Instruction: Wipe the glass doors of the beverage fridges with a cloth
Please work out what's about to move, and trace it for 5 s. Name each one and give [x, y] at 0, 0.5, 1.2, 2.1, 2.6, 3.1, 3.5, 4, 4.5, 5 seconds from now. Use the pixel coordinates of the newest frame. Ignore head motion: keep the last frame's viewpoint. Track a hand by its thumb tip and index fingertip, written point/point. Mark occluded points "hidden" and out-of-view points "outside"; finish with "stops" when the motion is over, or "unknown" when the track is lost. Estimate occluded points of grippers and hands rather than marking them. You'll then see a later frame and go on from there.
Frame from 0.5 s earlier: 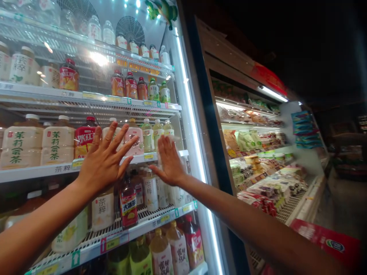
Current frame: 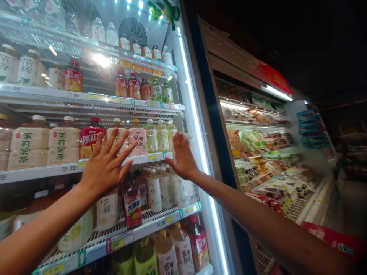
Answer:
white wiping cloth: [182, 144] [142, 121] [58, 132] [87, 202] [125, 254] [153, 226] [183, 218] [198, 234] [151, 231] [74, 241]
left hand: [131, 162]/[139, 141] [88, 161]/[93, 136] unknown
right hand: [162, 161]/[173, 135] [114, 152]/[126, 119] [14, 198]/[30, 146] [74, 255]/[76, 197] outside/[105, 246] [127, 271]/[142, 233] [161, 246]/[176, 219] [177, 240]/[193, 214] [124, 261]/[141, 225] outside/[40, 253]

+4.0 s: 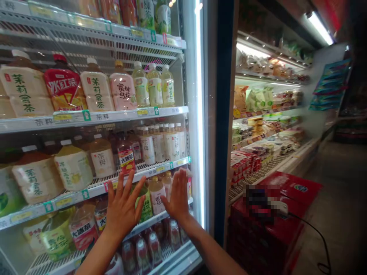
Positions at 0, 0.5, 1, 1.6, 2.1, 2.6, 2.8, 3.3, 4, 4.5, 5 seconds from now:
white wiping cloth: [182, 179] [139, 178] [66, 186] [102, 214] [134, 97] [156, 4] [148, 20] outside outside outside outside
left hand: [146, 195]/[145, 177] [101, 205]/[93, 187] [14, 239]/outside [37, 250]/[7, 236] [86, 145]/[80, 114] [120, 40]/outside outside outside outside unknown
right hand: [164, 183]/[180, 164] [117, 198]/[129, 173] [28, 227]/[32, 194] [83, 226]/[86, 200] [115, 135]/[125, 103] [126, 42]/[143, 8] [126, 36]/[139, 3] outside outside outside outside

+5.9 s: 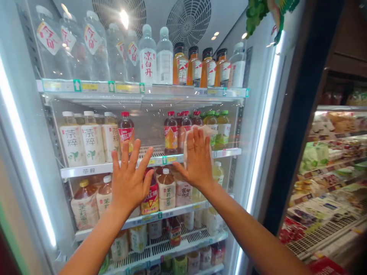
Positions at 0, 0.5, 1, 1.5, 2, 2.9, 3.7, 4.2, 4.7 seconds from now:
white wiping cloth: [198, 139] [217, 136] [208, 162] [245, 154] [271, 142] [202, 163] [128, 185] [140, 197] [200, 179]
left hand: [151, 168]/[153, 148] [170, 165]/[175, 145] [170, 171]/[176, 153] [192, 179]/[201, 163] [207, 174]/[217, 157] [163, 178]/[164, 159] [93, 196]/[84, 177] [108, 194]/[100, 176] [171, 201]/[174, 182]
right hand: [163, 168]/[181, 137] [191, 162]/[209, 136] [185, 179]/[202, 153] [218, 169]/[239, 151] [240, 158]/[263, 143] [178, 171]/[200, 152] [108, 201]/[116, 177] [121, 209]/[131, 184] [184, 196]/[197, 179]

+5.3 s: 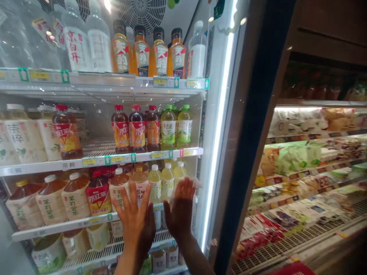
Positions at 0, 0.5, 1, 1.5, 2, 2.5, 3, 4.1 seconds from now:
white wiping cloth: [188, 187] [182, 204] [141, 167] [79, 123] outside outside [138, 13] [225, 13]
left hand: [147, 203]/[148, 187] [146, 201]/[146, 184] [87, 197]/[73, 180] [8, 174]/outside outside outside [61, 66]/[47, 14] [143, 67]/[154, 21]
right hand: [166, 200]/[182, 184] [164, 210]/[179, 191] [119, 182]/[131, 161] [57, 153]/[63, 121] outside outside [101, 62]/[110, 2] [175, 50]/[198, 12]

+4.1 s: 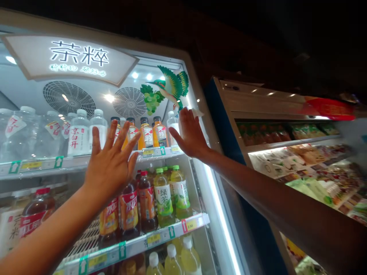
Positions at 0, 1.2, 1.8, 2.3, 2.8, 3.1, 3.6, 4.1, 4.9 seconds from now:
white wiping cloth: [189, 119] outside outside [54, 224] [154, 193] [183, 193] [174, 221] [130, 230] outside
left hand: [136, 154]/[143, 129] outside outside outside [109, 257]/[109, 223] [143, 248]/[144, 215] unknown
right hand: [160, 140]/[172, 116] outside outside outside/[33, 220] [126, 254]/[138, 194] [159, 246]/[168, 192] [148, 272]/[164, 206] outside/[114, 239] outside

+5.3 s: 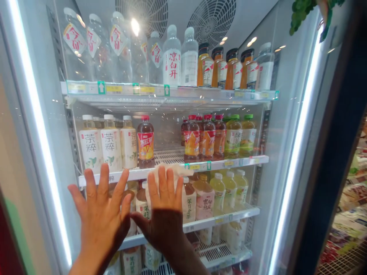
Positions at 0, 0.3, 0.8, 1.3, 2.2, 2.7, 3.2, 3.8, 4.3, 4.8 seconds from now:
white wiping cloth: [167, 179] [176, 173] [233, 187] [292, 163] [259, 193] [211, 201] [181, 196] [174, 223] [218, 202] [264, 214]
left hand: [125, 191]/[126, 172] [138, 192]/[139, 171] [190, 189]/[202, 168] [247, 193]/[263, 173] [211, 209]/[224, 192] [154, 221]/[156, 203] [124, 233]/[119, 216] [132, 244]/[132, 229] [176, 231]/[183, 216] [223, 220]/[241, 206]
right hand: [127, 202]/[150, 162] [139, 208]/[159, 167] [203, 204]/[221, 170] [265, 190]/[281, 164] [237, 208]/[254, 183] [182, 221]/[188, 194] [146, 226]/[164, 194] [146, 249]/[159, 214] [195, 231]/[205, 202] [244, 228]/[253, 206]

